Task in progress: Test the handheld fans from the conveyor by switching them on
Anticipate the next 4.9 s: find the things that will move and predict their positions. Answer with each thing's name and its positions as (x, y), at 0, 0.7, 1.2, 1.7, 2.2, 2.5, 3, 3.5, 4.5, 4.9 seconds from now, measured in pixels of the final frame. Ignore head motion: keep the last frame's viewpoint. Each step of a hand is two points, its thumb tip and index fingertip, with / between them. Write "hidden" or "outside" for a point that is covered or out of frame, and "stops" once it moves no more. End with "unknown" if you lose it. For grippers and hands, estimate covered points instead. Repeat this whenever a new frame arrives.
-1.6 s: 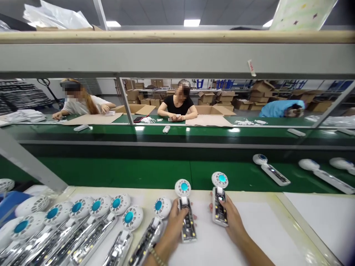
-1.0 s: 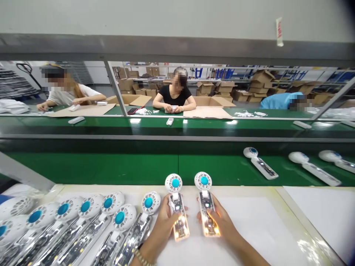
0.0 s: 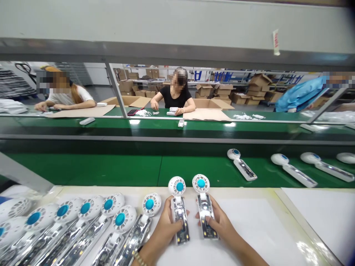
white handheld fan with blue center: (179, 210) (179, 211) (178, 214) (170, 227) (159, 245) (151, 259) stops
white handheld fan with blue center: (205, 207) (205, 207) (207, 219) (190, 231) stops
white handheld fan with blue center: (242, 166) (242, 166) (242, 166) (242, 166) (202, 164) (200, 167) (157, 206) (151, 209) stops
white handheld fan with blue center: (293, 171) (293, 171) (293, 171) (293, 171) (251, 166) (246, 170) (246, 186) (215, 201) stops
left hand: (186, 220)/(179, 198) (186, 221)/(179, 198) (184, 215)/(182, 200) (176, 199)/(174, 184) (211, 164)/(208, 165) (209, 168)/(202, 162) (166, 202)/(165, 189) (158, 208)/(161, 192) stops
right hand: (207, 214)/(205, 194) (207, 214)/(205, 195) (212, 211)/(199, 208) (192, 217)/(189, 199) (256, 170)/(255, 172) (246, 171)/(251, 170) (248, 189)/(238, 186) (222, 203)/(213, 200) (222, 205)/(216, 201) (222, 205)/(216, 200)

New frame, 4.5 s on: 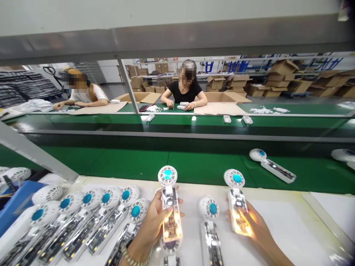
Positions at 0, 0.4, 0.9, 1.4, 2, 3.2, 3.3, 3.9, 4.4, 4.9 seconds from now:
white handheld fan with blue center: (170, 206) (169, 204) (168, 203) (167, 202) (166, 202) (182, 221) stops
white handheld fan with blue center: (239, 203) (237, 202) (236, 203) (237, 201) (236, 202) (235, 233) (227, 230) stops
white handheld fan with blue center: (272, 166) (272, 166) (272, 166) (272, 166) (272, 166) (272, 166) (272, 166) (199, 157) (164, 193) (149, 210)
white handheld fan with blue center: (345, 157) (345, 157) (345, 157) (345, 157) (345, 157) (345, 157) (345, 157) (281, 158) (258, 223) (237, 208)
left hand: (175, 205)/(174, 189) (174, 205)/(173, 188) (174, 206)/(172, 187) (172, 207)/(169, 185) (172, 208)/(169, 185) (222, 207)/(223, 196) (217, 189)/(215, 182) (204, 156)/(202, 153) (168, 191)/(171, 180) (154, 211)/(150, 191)
right hand: (239, 205)/(232, 200) (240, 205)/(232, 199) (238, 208)/(231, 198) (239, 208)/(232, 198) (239, 208)/(233, 196) (236, 218)/(231, 201) (251, 188)/(248, 180) (273, 163)/(269, 167) (237, 195)/(230, 186) (235, 193)/(230, 187)

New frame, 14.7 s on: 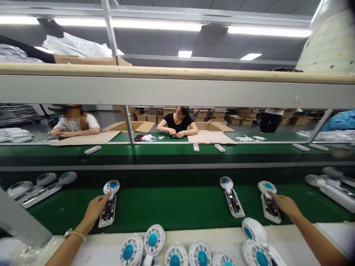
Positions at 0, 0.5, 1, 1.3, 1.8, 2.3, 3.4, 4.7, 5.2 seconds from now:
white handheld fan with blue center: (109, 203) (73, 209) (73, 209) (73, 209) (73, 209) (73, 209) hidden hidden hidden
white handheld fan with blue center: (269, 202) (246, 211) (246, 211) (246, 211) (246, 211) (246, 211) (246, 211) (194, 206) (26, 234)
white handheld fan with blue center: (232, 197) (233, 200) (247, 198) (258, 196) (276, 214) (276, 215) (273, 213) (291, 204) (282, 203)
bunch of four white handheld fans: (165, 253) (167, 260) (152, 259) (155, 199) (103, 197) stops
left hand: (115, 194)/(112, 200) outside/(134, 239) outside/(171, 253) (175, 202)/(169, 188) (143, 245)/(144, 226) (144, 247)/(146, 228) (144, 246)/(146, 231) (177, 207)/(176, 195) unknown
right hand: (270, 189)/(270, 193) (229, 200)/(233, 203) unknown

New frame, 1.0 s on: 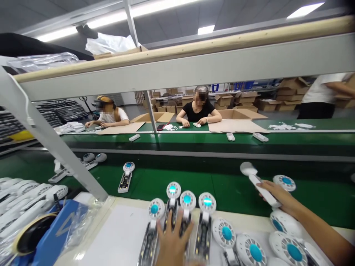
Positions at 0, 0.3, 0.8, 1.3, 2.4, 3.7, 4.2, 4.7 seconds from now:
white handheld fan with blue center: (285, 186) (285, 186) (285, 186) (285, 186) (285, 186) (212, 180) (100, 180) (100, 180)
white handheld fan with blue center: (277, 186) (291, 186) (315, 207) (314, 207) (312, 204) (340, 198) (327, 191) (327, 191)
bunch of four white handheld fans: (179, 220) (179, 176) (140, 167) stops
bunch of six white handheld fans: (263, 248) (263, 248) (263, 248) (263, 248) (263, 248) (263, 248) (263, 248) (219, 219)
left hand: (196, 249)/(194, 220) (196, 182)/(190, 170) (169, 211)/(169, 197) (170, 212)/(171, 199) (170, 212)/(172, 202) (198, 187)/(197, 177) unknown

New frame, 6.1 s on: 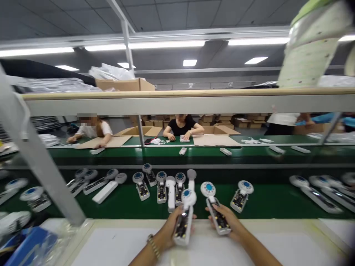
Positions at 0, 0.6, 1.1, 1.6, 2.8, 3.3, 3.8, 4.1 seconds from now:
white handheld fan with blue center: (185, 217) (178, 220) (173, 222) (176, 223) (176, 217) (176, 217) (177, 216) (173, 223)
white handheld fan with blue center: (215, 209) (196, 220) (197, 221) (199, 222) (197, 221) (198, 219) (197, 219) (205, 230)
right hand: (214, 205)/(212, 204) (194, 223)/(194, 214) (196, 224)/(197, 212) (200, 226)/(200, 214) (197, 231)/(199, 212) (196, 231)/(198, 211) (198, 232)/(199, 211) (207, 207)/(198, 230)

